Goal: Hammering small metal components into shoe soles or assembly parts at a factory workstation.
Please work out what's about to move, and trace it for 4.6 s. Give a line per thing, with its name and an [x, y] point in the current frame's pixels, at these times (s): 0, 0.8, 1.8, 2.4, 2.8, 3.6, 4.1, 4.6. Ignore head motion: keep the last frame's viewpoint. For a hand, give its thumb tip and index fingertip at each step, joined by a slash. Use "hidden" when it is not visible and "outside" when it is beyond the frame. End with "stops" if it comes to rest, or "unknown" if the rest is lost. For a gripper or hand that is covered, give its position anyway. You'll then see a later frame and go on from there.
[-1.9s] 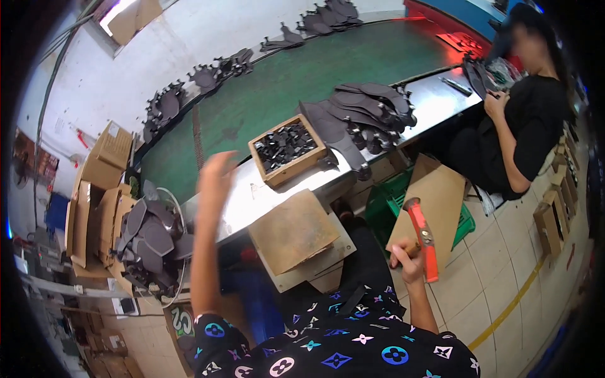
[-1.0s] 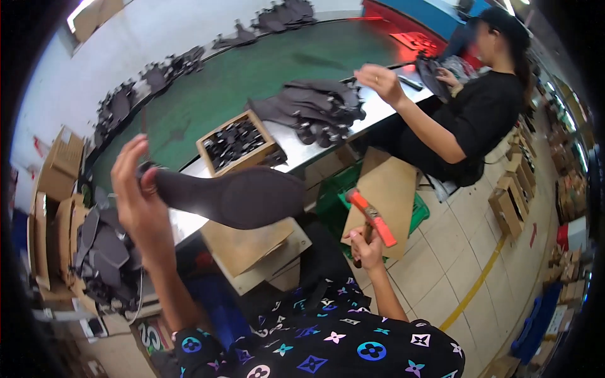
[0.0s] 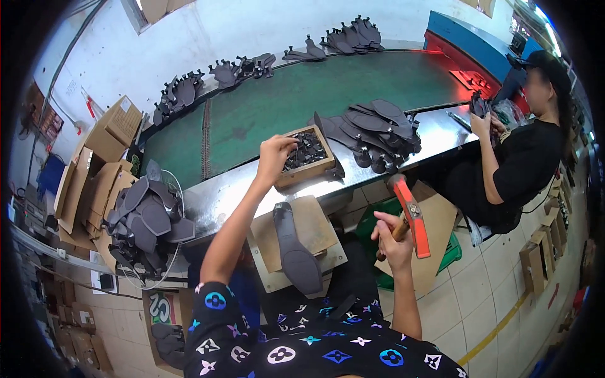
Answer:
red-headed hammer with wooden handle: [406, 220] [340, 205] [291, 205] [306, 219] [312, 214] [296, 228] [307, 230] [307, 230]
dark grey heeled shoe sole: [295, 248] [295, 248] [305, 256] [304, 257] [301, 256] [291, 314] [294, 324] [295, 322]
small black heel tip with metal pin: hidden [303, 225] hidden hidden hidden [306, 274] [316, 295] hidden
left hand: [293, 146]/[294, 142] [301, 229]/[289, 212] [293, 222]/[287, 210] [290, 221]/[290, 212] [297, 229]/[258, 190] [302, 291]/[309, 291] [311, 306]/[324, 320] [310, 309]/[325, 296]
right hand: [379, 223]/[375, 214] [307, 228]/[308, 217] [295, 219]/[292, 209] [309, 241]/[310, 226] [313, 235]/[316, 227] [305, 246]/[299, 227] [321, 287]/[305, 299] [305, 304]/[296, 304]

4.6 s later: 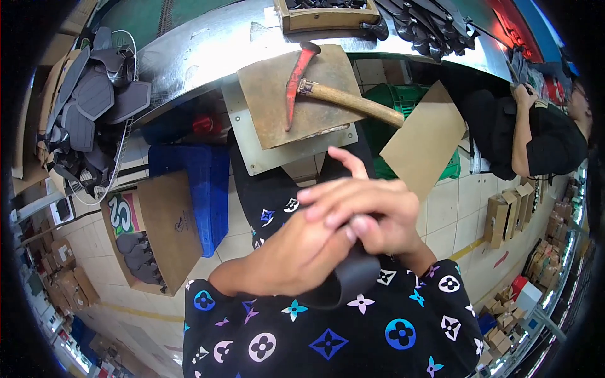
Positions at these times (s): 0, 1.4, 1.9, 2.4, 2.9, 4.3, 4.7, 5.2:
red-headed hammer with wooden handle: [326, 93] [326, 93] [326, 93] [326, 93] [326, 93] [433, 128] [435, 115] [449, 86]
dark grey heeled shoe sole: [352, 272] [509, 158] stops
dark grey heeled shoe sole: hidden hidden hidden [445, 9] outside [342, 119] stops
left hand: [359, 236]/[373, 209] [401, 128]/[396, 95] outside unknown
right hand: [348, 224]/[329, 222] [472, 83]/[477, 82] outside [471, 23]/[466, 22] [453, 10]/outside [422, 126]/[412, 137] [425, 111]/[414, 118] [414, 94]/[415, 73]

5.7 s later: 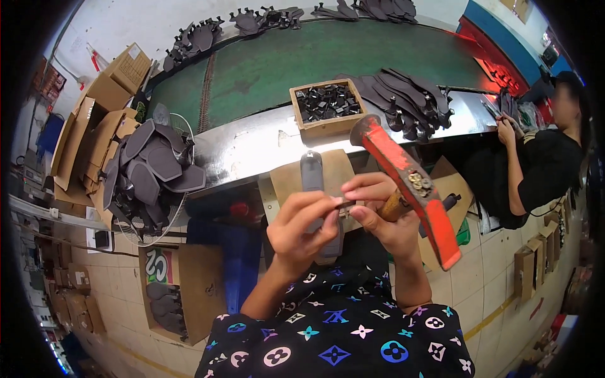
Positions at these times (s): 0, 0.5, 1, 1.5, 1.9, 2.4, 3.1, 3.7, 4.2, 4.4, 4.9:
red-headed hammer with wooden handle: [408, 192] [363, 152] [328, 145] [312, 167] [344, 168] [328, 184] [329, 173] [338, 191] stops
dark grey heeled shoe sole: [317, 194] [320, 208] [327, 218] [331, 222] [330, 219] [329, 220] [333, 274] [338, 320] [347, 320] [346, 297] [436, 210]
small black heel tip with metal pin: [345, 203] [328, 177] [313, 171] [313, 171] [314, 172] [319, 190] [329, 224] [336, 264] [342, 249] [344, 244] hidden
left hand: [332, 212]/[333, 199] [318, 162]/[304, 141] [317, 177]/[312, 167] [314, 180]/[310, 166] [314, 180]/[314, 169] [318, 188]/[294, 143] [326, 243]/[333, 244] [335, 278]/[355, 276] [336, 281]/[347, 263] [341, 262]/[347, 247] [383, 202]/[373, 159]
right hand: [349, 214]/[349, 195] [335, 180]/[338, 178] [319, 168]/[322, 160] [318, 176]/[320, 165] [343, 197]/[341, 179] [328, 200]/[327, 181] [348, 187]/[344, 166] [345, 265]/[321, 264] [329, 274]/[318, 272] [347, 257]/[330, 221] [454, 183]/[464, 181]

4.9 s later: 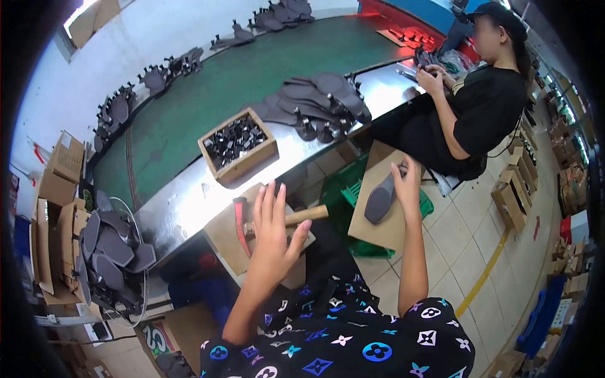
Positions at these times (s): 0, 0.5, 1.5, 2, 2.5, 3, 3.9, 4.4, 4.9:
red-headed hammer with wooden handle: [269, 225] [269, 225] [269, 225] [315, 216] [357, 234] [334, 179] [296, 170] [306, 200] [302, 189]
dark grey heeled shoe sole: hidden hidden [194, 147] [240, 252] [252, 259] stops
small black heel tip with metal pin: hidden hidden hidden hidden hidden hidden [222, 219] [254, 243] [260, 232]
left hand: [306, 222]/[281, 186] [226, 173]/[216, 153] [204, 225]/[150, 186] [225, 213]/[221, 206] [233, 152]/[238, 148] [227, 153]/[231, 147] [221, 235]/[207, 230] [252, 252]/[240, 235] [260, 242]/[245, 226]
right hand: [390, 164]/[401, 157] [312, 101]/[318, 97] [231, 131]/[231, 131] [331, 232]/[334, 216] [345, 246]/[345, 251] [313, 198]/[308, 202] [249, 222]/[240, 196] [261, 252]/[257, 234] [267, 232]/[267, 225]

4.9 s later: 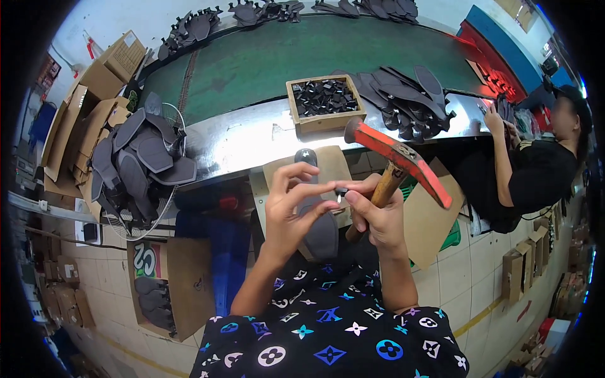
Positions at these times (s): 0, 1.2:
red-headed hammer with wooden handle: [394, 170] [359, 171]
small black heel tip with metal pin: [340, 193] [326, 199]
left hand: [334, 203]/[328, 181] [324, 204]/[317, 165]
right hand: [350, 196]/[350, 189] [336, 195]/[332, 192]

